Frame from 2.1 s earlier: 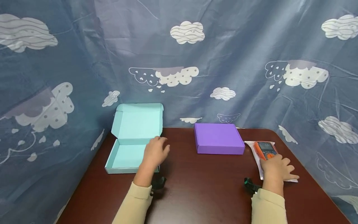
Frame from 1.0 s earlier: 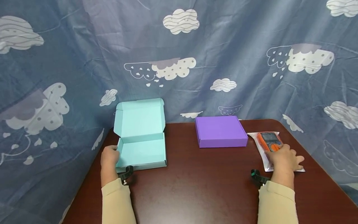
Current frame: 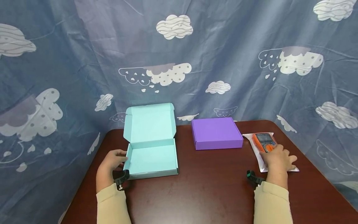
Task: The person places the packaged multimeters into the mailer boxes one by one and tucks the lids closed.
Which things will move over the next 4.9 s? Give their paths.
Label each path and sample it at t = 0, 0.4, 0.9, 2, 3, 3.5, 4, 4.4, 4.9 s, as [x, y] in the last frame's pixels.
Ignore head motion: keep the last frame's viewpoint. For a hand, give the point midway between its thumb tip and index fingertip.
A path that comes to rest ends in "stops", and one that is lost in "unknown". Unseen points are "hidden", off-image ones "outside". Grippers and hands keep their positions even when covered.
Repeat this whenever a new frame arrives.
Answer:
light teal mailer box: [151, 148] [159, 149] [167, 151] [171, 153] [176, 157] [177, 157] [176, 157] [175, 154] [175, 153]
orange multimeter in plastic bag: [268, 147] [268, 147] [268, 147] [268, 147] [268, 147] [269, 150] [270, 152] [272, 149] [275, 147]
left hand: [133, 158] [140, 159] [148, 160] [152, 159] [157, 163] [157, 163] [156, 162] [156, 161] [154, 164]
right hand: [281, 153] [281, 154] [281, 153] [280, 154] [279, 156] [279, 156] [281, 156] [285, 150] [290, 147]

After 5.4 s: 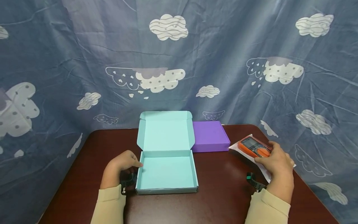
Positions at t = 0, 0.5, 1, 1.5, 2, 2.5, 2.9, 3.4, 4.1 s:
orange multimeter in plastic bag: [260, 152] [249, 149] [239, 148] [232, 147] [225, 148] [215, 149] [206, 152] [195, 159] [191, 162]
right hand: [272, 151] [259, 149] [248, 147] [239, 146] [233, 147] [222, 149] [213, 152] [202, 159] [198, 162]

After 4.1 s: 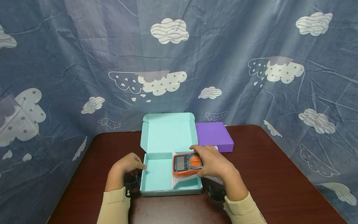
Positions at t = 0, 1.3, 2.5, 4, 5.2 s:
orange multimeter in plastic bag: [195, 163] [186, 169] [185, 169] [180, 170] [173, 171]
right hand: [202, 163] [192, 170] [205, 170] [198, 172] [189, 174]

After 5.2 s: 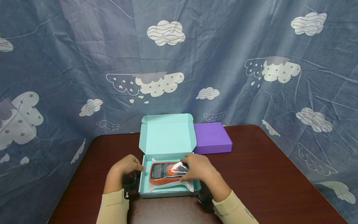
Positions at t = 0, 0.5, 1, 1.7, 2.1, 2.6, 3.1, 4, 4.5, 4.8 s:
light teal mailer box: [169, 160] [169, 160] [168, 160] [168, 160] [169, 160] [169, 160] [169, 159] [168, 163] [168, 171] [168, 171]
orange multimeter in plastic bag: [172, 172] [169, 171] [168, 171] [167, 172] [161, 172] stops
left hand: [147, 174] [147, 173] [147, 173] [147, 173] [138, 145] [145, 138] [147, 140] [142, 142] [149, 157] [149, 160]
right hand: [188, 174] [184, 173] [184, 173] [185, 174] [198, 141] [200, 142] [201, 141] [206, 145] [200, 153] [198, 155]

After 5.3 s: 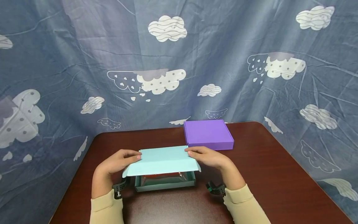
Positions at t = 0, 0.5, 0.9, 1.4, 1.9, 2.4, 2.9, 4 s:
light teal mailer box: [164, 167] [161, 163] [160, 159] [160, 160] [160, 161] stops
left hand: [146, 157] [142, 156] [142, 155] [144, 161] [142, 169] [141, 176] [141, 174] [141, 178]
right hand: [194, 154] [190, 146] [189, 145] [188, 152] [193, 165] stops

